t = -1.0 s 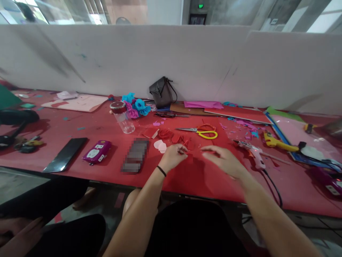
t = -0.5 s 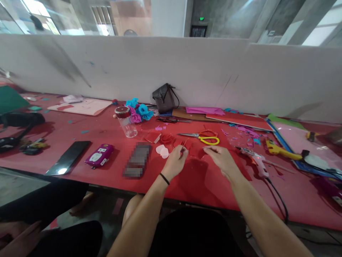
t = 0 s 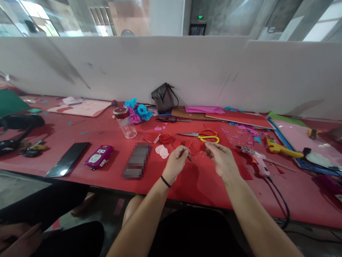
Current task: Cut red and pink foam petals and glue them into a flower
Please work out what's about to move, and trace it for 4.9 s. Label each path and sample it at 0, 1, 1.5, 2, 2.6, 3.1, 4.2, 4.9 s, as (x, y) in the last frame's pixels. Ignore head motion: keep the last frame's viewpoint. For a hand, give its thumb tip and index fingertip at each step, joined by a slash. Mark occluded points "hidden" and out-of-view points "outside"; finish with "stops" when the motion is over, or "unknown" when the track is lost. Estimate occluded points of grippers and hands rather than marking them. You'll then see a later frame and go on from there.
thin wire stem with red strip: (189, 150) (194, 149) (195, 148) (194, 149) (190, 156) (190, 156) (195, 153) (197, 160)
left hand: (188, 151)/(189, 155) (190, 153)/(191, 156) (191, 153)/(192, 153) (193, 154)/(192, 154) (190, 151)/(185, 150) (191, 151)/(186, 151) (197, 156)/(194, 154) (198, 155)/(196, 157)
right hand: (205, 144)/(205, 144) (201, 145)/(201, 146) (201, 145)/(201, 145) (200, 145)/(200, 146) (192, 160)/(193, 155) (193, 158)/(191, 155) (195, 147)/(196, 148) (192, 148)/(195, 150)

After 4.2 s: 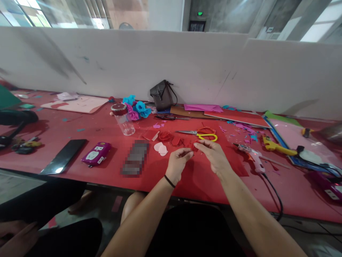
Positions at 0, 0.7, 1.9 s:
thin wire stem with red strip: (193, 150) (196, 157) (194, 159)
right hand: (194, 144)/(195, 146) (191, 145)/(193, 148) (195, 165)/(193, 165)

